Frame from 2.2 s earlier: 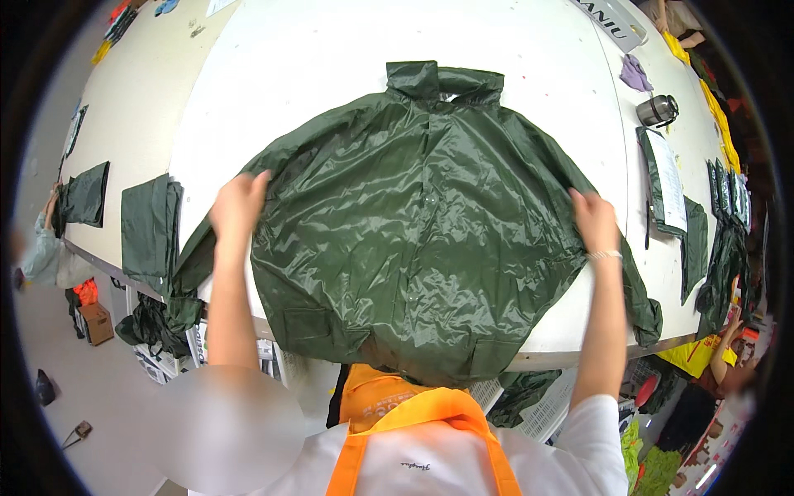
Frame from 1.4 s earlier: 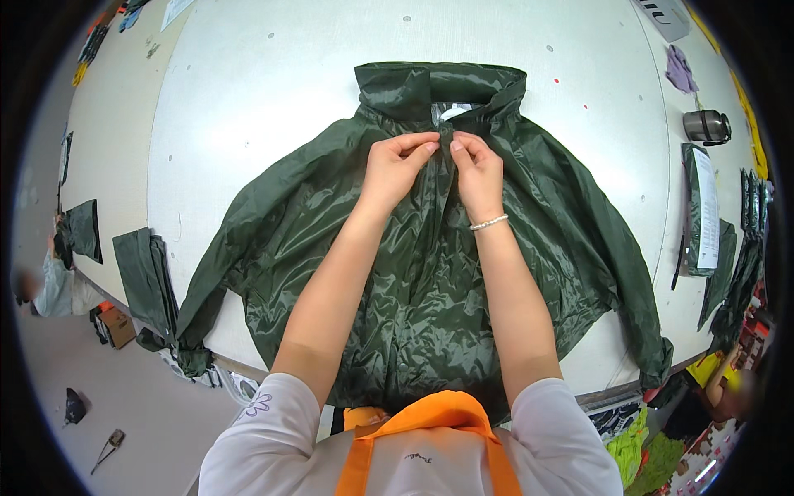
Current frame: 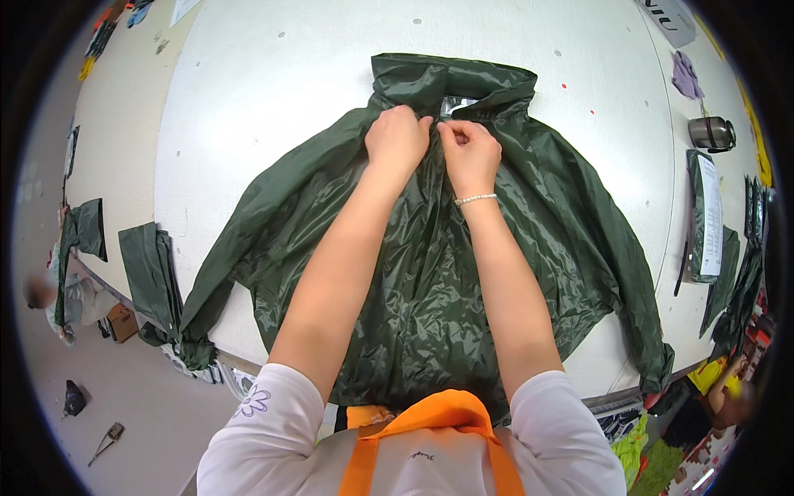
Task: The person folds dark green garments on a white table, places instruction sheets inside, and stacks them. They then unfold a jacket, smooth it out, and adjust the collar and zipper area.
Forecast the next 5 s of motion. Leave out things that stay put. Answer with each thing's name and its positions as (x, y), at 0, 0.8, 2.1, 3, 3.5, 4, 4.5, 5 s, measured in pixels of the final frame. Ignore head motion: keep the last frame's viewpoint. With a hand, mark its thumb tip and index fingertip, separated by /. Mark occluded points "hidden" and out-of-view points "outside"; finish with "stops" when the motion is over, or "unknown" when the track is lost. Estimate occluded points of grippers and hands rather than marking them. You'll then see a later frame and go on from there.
dark green rain jacket: (434, 246) (424, 258) (422, 270) (414, 307) (416, 312) (427, 277) (434, 297) (432, 300)
left hand: (426, 119)/(408, 131) (419, 130)/(411, 132) (418, 254)/(404, 254) (393, 330)/(394, 339) (372, 327)/(379, 320) (307, 359)/(315, 364) (262, 356)/(268, 356) (273, 362)/(270, 367)
right hand: (446, 127)/(448, 127) (423, 197)/(437, 162) (426, 271)/(447, 261) (396, 353)/(414, 352) (404, 358)/(413, 357) (491, 384)/(499, 392) (558, 404)/(551, 404) (579, 398)/(580, 400)

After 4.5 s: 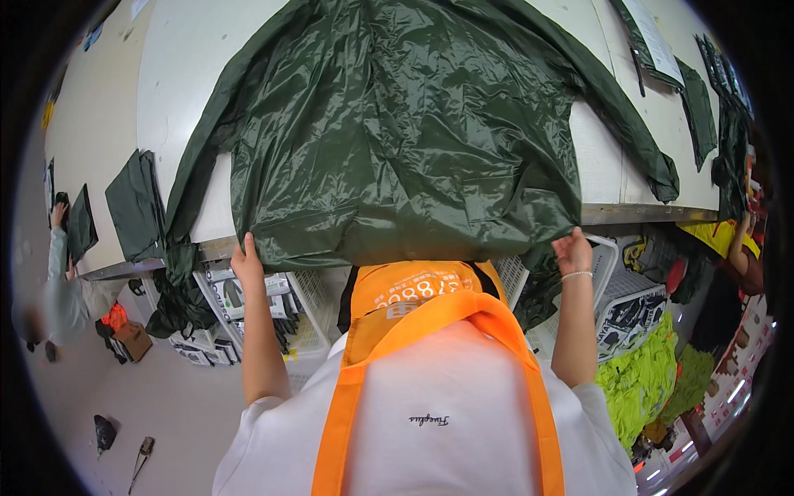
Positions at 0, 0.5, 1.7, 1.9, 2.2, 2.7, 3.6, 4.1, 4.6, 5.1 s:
dark green rain jacket: (397, 105) (396, 110) (407, 54) (423, 51) (423, 45) (427, 48) (403, 68) (378, 59) (379, 56) (380, 63)
left hand: (245, 234)/(253, 240) (257, 236)/(257, 252) (281, 79)/(260, 63) (276, 91)/(254, 79) (277, 91)/(254, 78) (363, 135)/(341, 113) (381, 141)/(358, 112) (384, 125)/(365, 122) (393, 107)/(393, 120) (395, 102)/(388, 105)
right hand: (575, 226)/(567, 227) (594, 216)/(596, 222) (509, 48)/(516, 39) (524, 98)/(529, 80) (526, 157)/(536, 136) (723, 292)/(737, 286) (612, 116)/(606, 89) (408, 118)/(408, 112) (400, 121)/(404, 114) (399, 119)/(407, 112)

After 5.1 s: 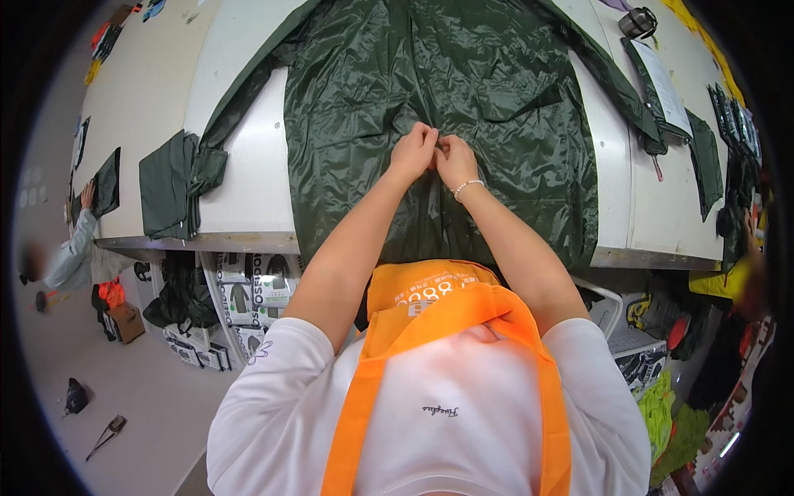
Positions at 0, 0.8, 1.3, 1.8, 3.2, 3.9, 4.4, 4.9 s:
dark green rain jacket: (424, 97) (436, 110) (437, 114) (438, 115) (453, 91) (450, 97) (455, 94) (451, 80)
left hand: (433, 133)/(426, 136) (433, 258)/(446, 249) (435, 243)/(435, 244) (452, 235)/(434, 237) (442, 236)/(443, 213) (436, 230)/(434, 198) (422, 217)/(414, 200) (481, 208)/(473, 170)
right hand: (434, 149)/(442, 144) (439, 261)/(450, 264) (447, 250)/(444, 258) (469, 240)/(475, 238) (445, 247)/(451, 242) (440, 248)/(450, 241) (540, 228)/(541, 228) (641, 156)/(643, 148)

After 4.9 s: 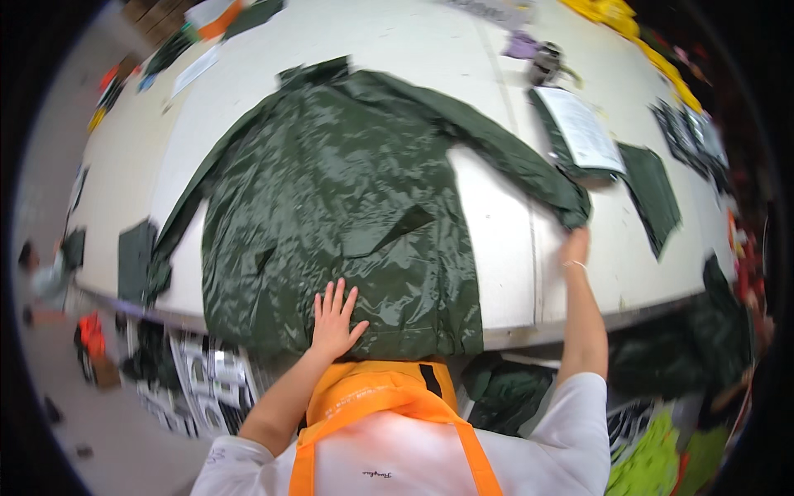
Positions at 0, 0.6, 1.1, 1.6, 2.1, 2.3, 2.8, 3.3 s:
dark green rain jacket: (333, 205) (309, 235) (295, 217) (301, 208) (301, 208) (305, 211) (318, 196) (300, 207)
small red thread snips: hidden hidden (295, 250) (316, 210) (321, 211) (330, 222) (319, 271) (307, 259)
left hand: (365, 323)/(354, 289) (363, 327)/(355, 289) (227, 274)/(224, 246) (236, 240)/(235, 245) (285, 255)/(285, 245) (291, 254)/(294, 248) (291, 256)/(290, 252) (292, 246)/(293, 245)
right hand: (571, 230)/(574, 220) (595, 226)/(593, 219) (292, 248)/(287, 239) (297, 222)/(309, 225) (300, 220)/(310, 221) (309, 227)/(312, 228) (305, 272)/(317, 267) (296, 262)/(303, 258)

